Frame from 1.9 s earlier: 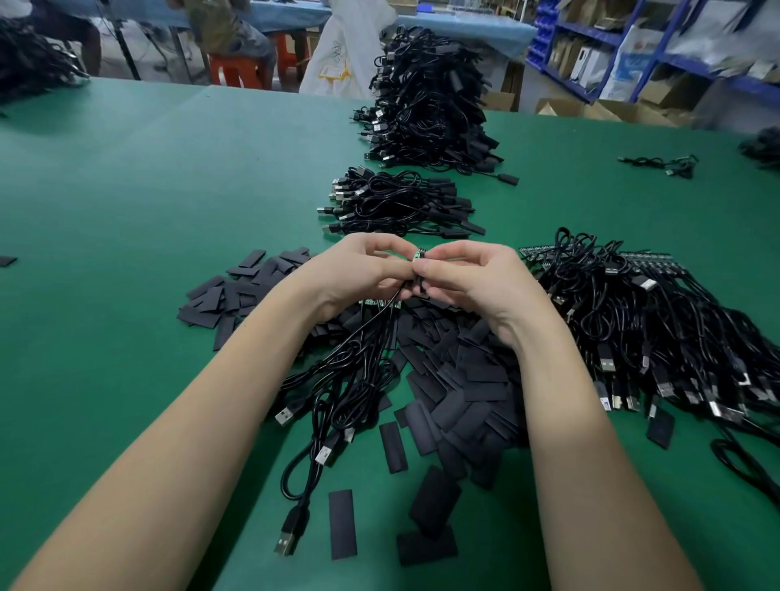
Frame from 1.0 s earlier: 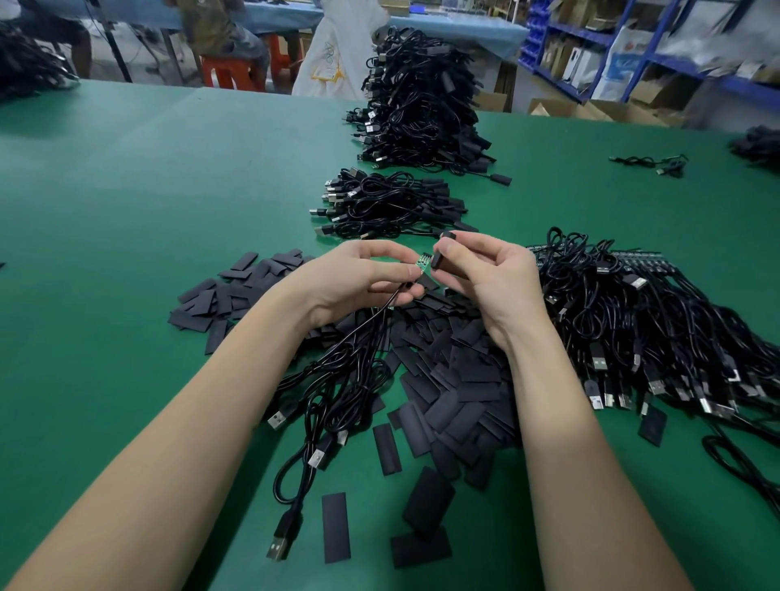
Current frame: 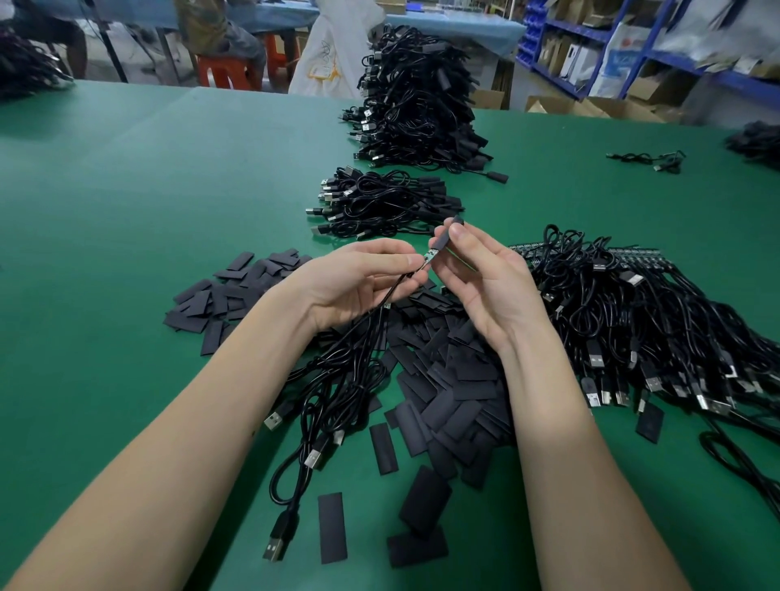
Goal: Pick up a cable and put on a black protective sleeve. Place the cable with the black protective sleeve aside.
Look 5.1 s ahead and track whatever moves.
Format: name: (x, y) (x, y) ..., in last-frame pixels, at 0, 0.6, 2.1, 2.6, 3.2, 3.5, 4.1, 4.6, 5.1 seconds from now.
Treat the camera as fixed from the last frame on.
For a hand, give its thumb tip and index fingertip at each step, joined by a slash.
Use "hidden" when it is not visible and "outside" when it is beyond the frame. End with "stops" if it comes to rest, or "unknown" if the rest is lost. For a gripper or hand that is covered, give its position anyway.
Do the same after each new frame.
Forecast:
black USB cable with circuit board: (341, 349) (339, 351) (345, 343) (334, 330) (340, 327) (342, 317) (367, 178) (380, 180) (380, 180)
black protective sleeve: (445, 238) (437, 246) (431, 246) (443, 246) (441, 237) (444, 231) hidden hidden hidden
left hand: (420, 264)/(420, 255) (420, 271)/(413, 270) (419, 265)/(408, 270) (422, 275)/(413, 288) (410, 260)/(408, 275) (406, 248)/(406, 265) (437, 181)/(433, 186) (423, 200)/(415, 196) (392, 296)/(384, 288)
right hand: (448, 233)/(440, 226) (441, 242)/(436, 240) (430, 245)/(434, 231) (444, 240)/(450, 229) (439, 225)/(425, 242) (388, 270)/(384, 293) (425, 258)/(415, 261) (424, 262)/(414, 265) (429, 258)/(422, 266)

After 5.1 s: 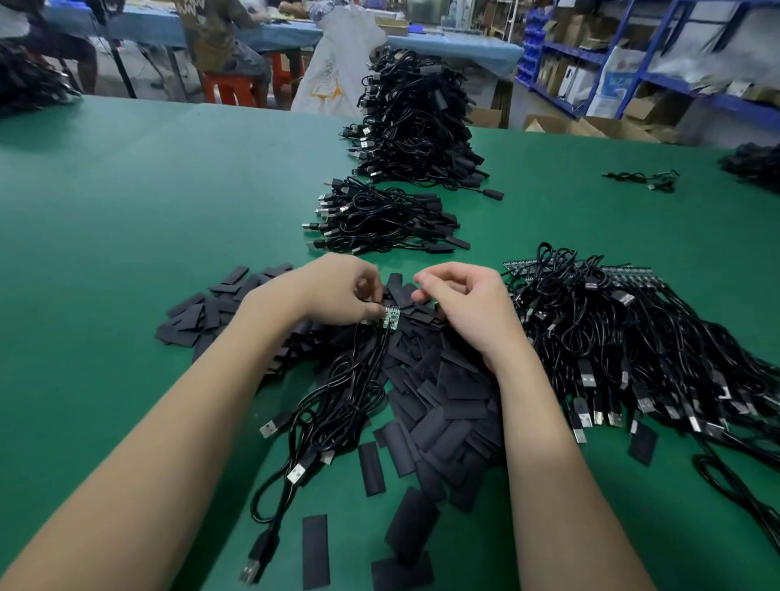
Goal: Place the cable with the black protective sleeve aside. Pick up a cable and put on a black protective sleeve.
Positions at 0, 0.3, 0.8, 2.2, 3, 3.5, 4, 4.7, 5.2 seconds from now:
black USB cable with circuit board: (350, 408) (361, 400) (364, 407) (379, 405) (380, 407) (379, 408) (381, 409) stops
black protective sleeve: hidden hidden hidden hidden (411, 296) (406, 300) (409, 292) (449, 255) (444, 256)
black USB cable with circuit board: hidden (346, 392) (344, 405) (363, 399) stops
long black USB cable with circuit board: (301, 439) (302, 428) (304, 421) stops
left hand: (385, 310)/(378, 302) (393, 284)/(384, 274) (396, 280)/(408, 279) (381, 286)/(377, 274) (390, 289)/(388, 277) (390, 289)/(390, 278) (395, 291)/(397, 279) (424, 296)/(427, 285) (421, 294)/(424, 285)
right hand: (422, 273)/(415, 281) (394, 283)/(402, 282) (401, 287)/(407, 284) (418, 345)/(412, 336) (414, 300)/(422, 299) (398, 327)/(407, 305) (400, 304)/(413, 290) (449, 246)/(451, 243) (443, 250)/(444, 246)

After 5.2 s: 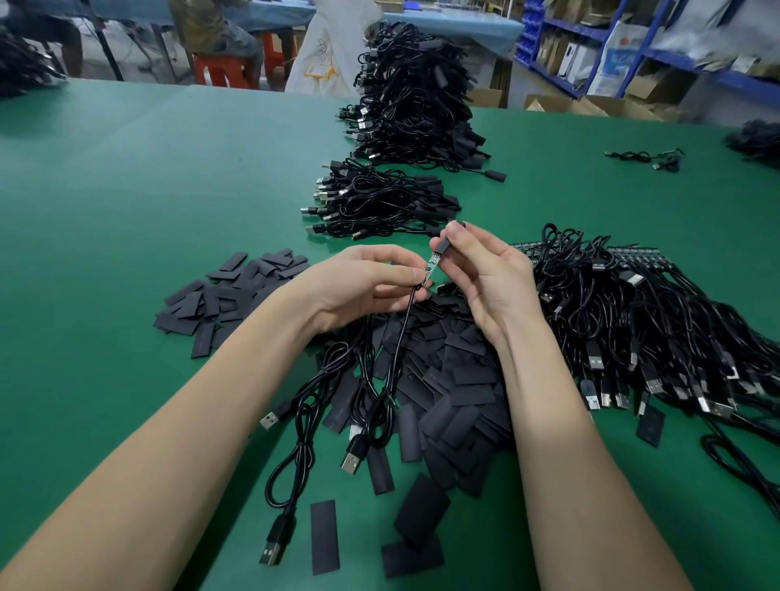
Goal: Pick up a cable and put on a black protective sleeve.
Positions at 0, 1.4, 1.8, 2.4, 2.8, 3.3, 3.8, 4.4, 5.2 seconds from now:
black USB cable with circuit board: (384, 402) (395, 380) (395, 379) (400, 377) (403, 376) (414, 367) (392, 333) (382, 148) (387, 189)
black protective sleeve: (447, 239) (452, 243) (440, 247) (440, 246) (440, 245) (457, 244) (470, 237) (458, 180) hidden
left hand: (424, 279)/(427, 269) (430, 274)/(423, 272) (430, 271)/(425, 267) (431, 274)/(417, 264) (430, 270)/(424, 275) (442, 297)/(435, 302) (443, 271)/(445, 285) (427, 157)/(429, 167) (379, 241)/(378, 252)
right hand: (446, 232)/(447, 229) (449, 239)/(444, 239) (437, 242)/(436, 241) (436, 242)/(445, 229) (435, 242)/(441, 229) (456, 237)/(460, 227) (482, 222)/(480, 221) (497, 224)/(485, 226) (461, 230)/(450, 231)

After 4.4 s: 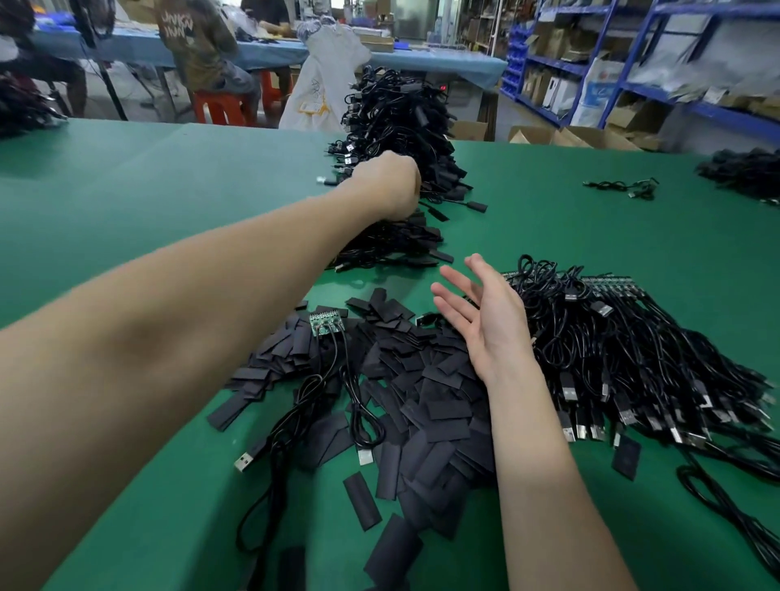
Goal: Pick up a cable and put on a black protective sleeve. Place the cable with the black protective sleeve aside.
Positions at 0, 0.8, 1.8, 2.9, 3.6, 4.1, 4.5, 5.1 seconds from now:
black USB cable with circuit board: (362, 185) (366, 224) hidden hidden hidden hidden hidden hidden
black USB cable with circuit board: (362, 411) (362, 411) (372, 395) (380, 404) (371, 388) (374, 398) (374, 400) (375, 410)
black protective sleeve: hidden hidden hidden hidden hidden (395, 341) (393, 328) (420, 271)
long black USB cable with circuit board: (290, 429) (290, 429) (304, 414) (311, 418) stops
left hand: (406, 193)/(409, 202) (360, 273)/(359, 285) (382, 283)/(380, 284) (375, 282)/(380, 280) (358, 290)/(354, 279) (362, 297)/(357, 281) (365, 299)/(361, 282) (387, 299)/(385, 292)
right hand: (471, 257)/(461, 258) (437, 263)/(427, 264) (375, 290)/(382, 277) (389, 274)/(389, 278) (382, 348)/(383, 332) (392, 351)/(387, 340) (385, 341)/(385, 327) (412, 280)/(414, 268)

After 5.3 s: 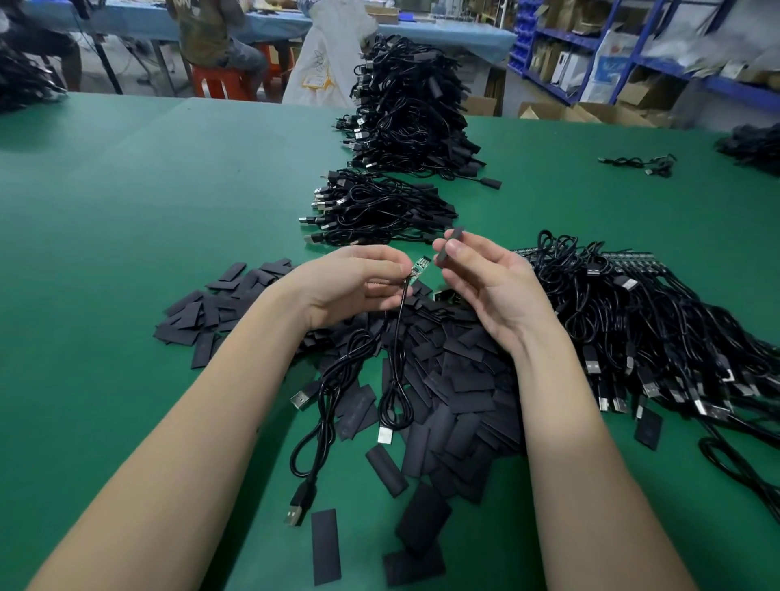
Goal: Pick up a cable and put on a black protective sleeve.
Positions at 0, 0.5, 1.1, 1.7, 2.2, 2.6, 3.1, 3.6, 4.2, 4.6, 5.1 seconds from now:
black USB cable with circuit board: (396, 385) (394, 387) (386, 381) (397, 359) (393, 354) (390, 351) (386, 349) (389, 347) (389, 350) (394, 339) (411, 251)
black protective sleeve: (448, 247) (453, 240) (446, 248) (460, 245) (453, 248) (454, 247) (452, 245) (446, 241) (444, 247) (457, 245) (474, 187)
left hand: (412, 273)/(412, 268) (420, 271)/(422, 267) (420, 269)/(424, 265) (430, 274)/(428, 261) (428, 272)/(429, 269) (432, 270)/(426, 269) (433, 265)/(425, 265) (429, 268)/(419, 261) (431, 268)/(423, 267) (435, 286)/(426, 282) (437, 211)/(441, 213)
right hand: (448, 245)/(445, 235) (452, 241)/(447, 231) (447, 251)/(440, 238) (456, 244)/(455, 239) (451, 248)/(444, 245) (450, 247)/(445, 246) (447, 246)/(441, 245) (441, 242)/(448, 225) (440, 245)/(447, 231) (455, 241)/(463, 228) (498, 228)/(490, 228)

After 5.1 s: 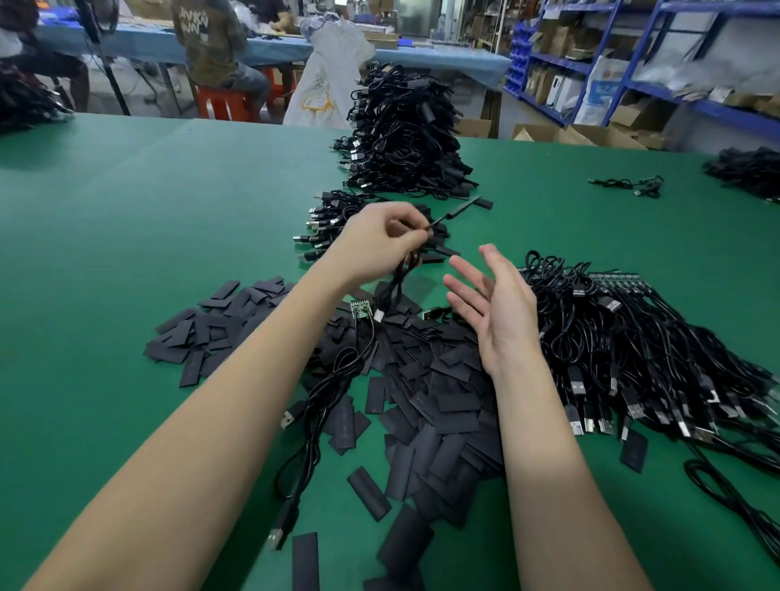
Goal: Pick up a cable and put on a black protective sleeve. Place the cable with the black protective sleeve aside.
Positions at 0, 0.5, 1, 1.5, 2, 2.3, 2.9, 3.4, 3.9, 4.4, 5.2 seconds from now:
black USB cable with circuit board: (400, 271) (376, 224) (369, 235) (369, 235) (369, 235) (369, 235) hidden hidden hidden hidden hidden
black protective sleeve: hidden hidden hidden hidden hidden hidden hidden (390, 326) (392, 324) (409, 279) (406, 283)
left hand: (425, 231)/(430, 234) (402, 214)/(412, 202) (366, 292)/(366, 292) (375, 296)/(384, 279) (402, 285)/(410, 282) (398, 281)/(404, 278) (400, 276)/(395, 275) (362, 281)/(361, 278) (361, 276)/(359, 271) (394, 289)/(396, 284) (395, 293)/(391, 287)
right hand: (484, 248)/(477, 247) (469, 251)/(462, 250) (454, 258)/(444, 258) (399, 284)/(399, 282) (401, 288)/(399, 284) (406, 286)/(398, 282) (412, 275)/(410, 271) (371, 334)/(369, 316) (367, 335)/(371, 331) (402, 279)/(407, 269) (396, 293)/(408, 285)

